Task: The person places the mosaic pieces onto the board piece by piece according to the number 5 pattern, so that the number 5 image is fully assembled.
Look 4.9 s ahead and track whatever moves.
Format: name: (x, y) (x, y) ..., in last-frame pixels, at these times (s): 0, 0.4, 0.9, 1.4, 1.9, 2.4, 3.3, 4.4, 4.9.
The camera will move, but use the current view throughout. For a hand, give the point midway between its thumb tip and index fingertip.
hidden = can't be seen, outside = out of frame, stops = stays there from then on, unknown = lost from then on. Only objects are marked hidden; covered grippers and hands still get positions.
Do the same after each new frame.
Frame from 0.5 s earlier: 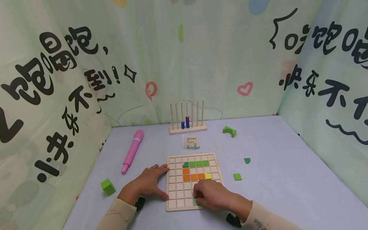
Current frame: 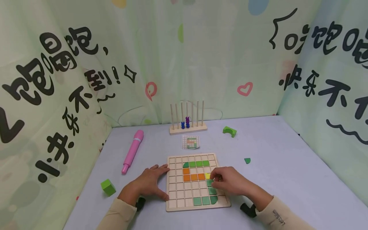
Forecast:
dark green quarter-circle mosaic piece: (247, 160) (247, 160) (248, 160) (247, 161) (232, 159) (227, 162) (218, 168) (187, 198) (187, 200)
right hand: (216, 181) (241, 162) (250, 160) (251, 161) (238, 158) (235, 160) (223, 167) (194, 195) (193, 198)

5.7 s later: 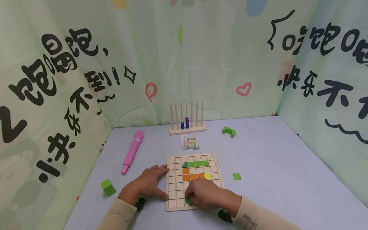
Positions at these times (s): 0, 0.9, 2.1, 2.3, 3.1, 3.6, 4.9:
light green square mosaic piece: (237, 176) hidden (236, 176) (230, 171) (201, 182) (188, 189) (187, 194)
right hand: (192, 196) (223, 174) (240, 174) (234, 170) (206, 179) (194, 186) (192, 190)

